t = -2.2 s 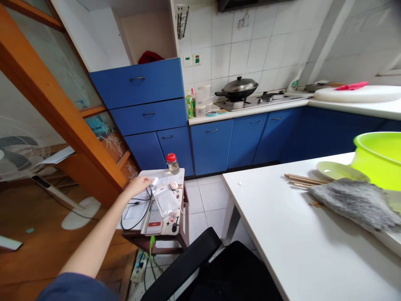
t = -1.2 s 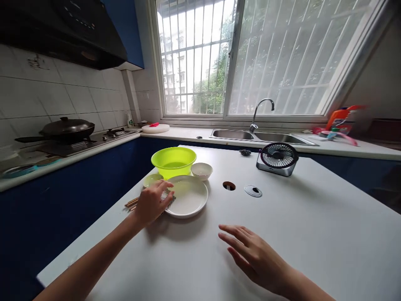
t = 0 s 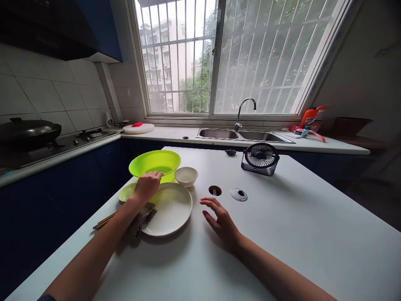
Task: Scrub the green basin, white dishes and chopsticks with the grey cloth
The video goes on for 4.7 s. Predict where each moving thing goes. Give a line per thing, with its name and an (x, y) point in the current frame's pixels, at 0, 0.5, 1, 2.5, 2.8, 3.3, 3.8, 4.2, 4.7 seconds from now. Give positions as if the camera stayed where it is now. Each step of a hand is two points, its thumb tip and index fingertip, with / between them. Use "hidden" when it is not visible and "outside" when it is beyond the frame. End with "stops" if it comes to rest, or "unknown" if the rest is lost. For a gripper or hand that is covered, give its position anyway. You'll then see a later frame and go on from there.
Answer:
green plastic basin: (155, 165) (155, 164) (154, 164) (199, 169) (212, 176) (229, 194) (231, 197) stops
left hand: (157, 179)/(162, 177) (157, 178)/(160, 176) (156, 176)/(158, 177) (182, 187)/(189, 186) (193, 197)/(200, 197) (211, 213)/(219, 215) (211, 215)/(219, 217) (211, 221)/(219, 205) (141, 198)/(148, 193)
right hand: (206, 211)/(199, 205) (207, 214)/(199, 208) (207, 215)/(199, 209) (224, 189)/(217, 173) (241, 200)/(231, 192) (261, 226)/(250, 220) (261, 228)/(251, 221) (263, 226)/(251, 216) (208, 233)/(195, 226)

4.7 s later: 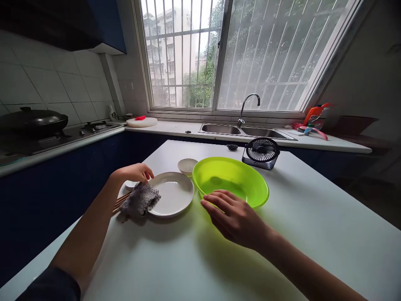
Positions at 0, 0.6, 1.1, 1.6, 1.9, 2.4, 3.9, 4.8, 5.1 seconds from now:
grey cloth: (140, 201) (139, 200) (149, 192) (179, 182) (190, 181) (222, 174) (232, 173) (226, 167) (232, 171)
left hand: (147, 184)/(154, 181) (142, 189)/(145, 186) (160, 180)/(160, 176) (180, 171)/(179, 163) (188, 167)/(186, 160) (206, 170)/(204, 160) (217, 169)/(212, 169) (218, 170)/(210, 168) (223, 174)/(210, 161)
right hand: (212, 212)/(199, 206) (160, 202)/(159, 193) (169, 192)/(168, 181) (179, 184)/(187, 157) (193, 177)/(193, 167) (226, 168)/(226, 161) (242, 170)/(240, 165) (226, 182)/(225, 165) (227, 174)/(224, 172)

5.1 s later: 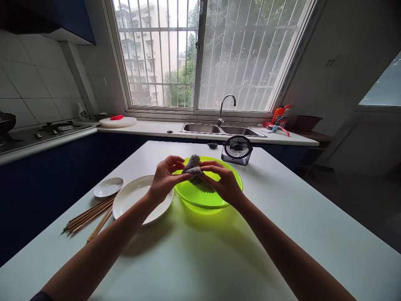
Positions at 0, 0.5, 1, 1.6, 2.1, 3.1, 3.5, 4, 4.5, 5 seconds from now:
green plastic basin: (208, 186) (208, 186) (208, 186) (208, 186) (208, 186) (210, 185) (208, 187) (213, 189) (214, 188) (216, 188)
grey cloth: (197, 173) (195, 174) (200, 179) (203, 186) (226, 171) (217, 194) (222, 201) (231, 208) (229, 212) (231, 212)
left hand: (194, 175)/(184, 162) (190, 172)/(189, 164) (197, 182)/(195, 168) (196, 178)/(189, 162) (199, 205)/(204, 200) (206, 226)/(197, 221) (208, 229)/(201, 222) (209, 233)/(204, 225) (210, 234)/(204, 225) (207, 231)/(202, 222)
right hand: (200, 175)/(197, 172) (202, 174)/(196, 174) (202, 174)/(201, 168) (200, 181)/(197, 175) (224, 169)/(223, 158) (222, 195)/(215, 187) (229, 203)/(222, 199) (220, 211)/(214, 208) (215, 232)/(208, 210) (213, 243)/(208, 215)

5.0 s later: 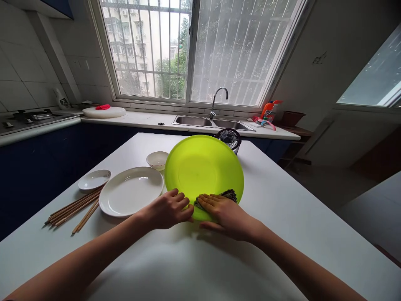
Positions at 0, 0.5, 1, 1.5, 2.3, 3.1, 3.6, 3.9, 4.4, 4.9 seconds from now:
green plastic basin: (204, 177) (208, 176) (209, 176) (206, 180) (208, 179) (209, 181) stops
grey cloth: (217, 199) (222, 195) (222, 195) (223, 196) (223, 196) (224, 196) stops
left hand: (193, 216)/(189, 209) (189, 206)/(183, 201) (198, 211)/(191, 208) (184, 205)/(181, 202) (197, 198)/(184, 203) (200, 204)/(192, 208) (192, 203)/(178, 201) (186, 193)/(175, 198) (204, 218)/(192, 213) (184, 196)/(179, 200)
right hand: (199, 227)/(195, 203) (202, 219)/(202, 201) (200, 220)/(201, 202) (205, 223)/(205, 210) (201, 223)/(211, 215) unknown

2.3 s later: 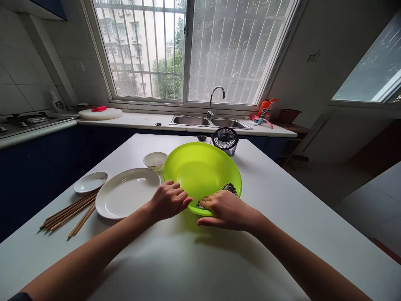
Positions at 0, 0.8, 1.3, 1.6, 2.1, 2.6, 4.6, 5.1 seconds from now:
left hand: (192, 198)/(179, 203) (195, 204)/(188, 209) (187, 203)/(174, 202) (181, 194)/(171, 198) (199, 218)/(187, 213) (179, 197)/(174, 201) (192, 201)/(183, 209) (179, 188)/(170, 197)

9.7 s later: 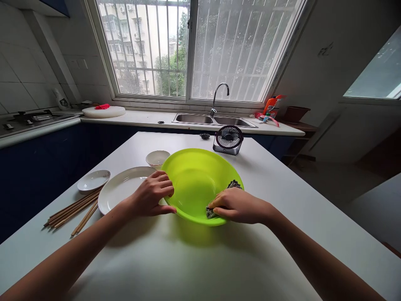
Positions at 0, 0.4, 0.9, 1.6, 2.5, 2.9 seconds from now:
grey cloth: hidden (219, 200) (204, 180) (201, 186) (180, 205) (208, 208)
left hand: (177, 213)/(170, 200) (177, 217)/(167, 202) (176, 212)/(164, 201) (177, 215)/(163, 203) (179, 226)/(164, 209) (180, 226)/(164, 211)

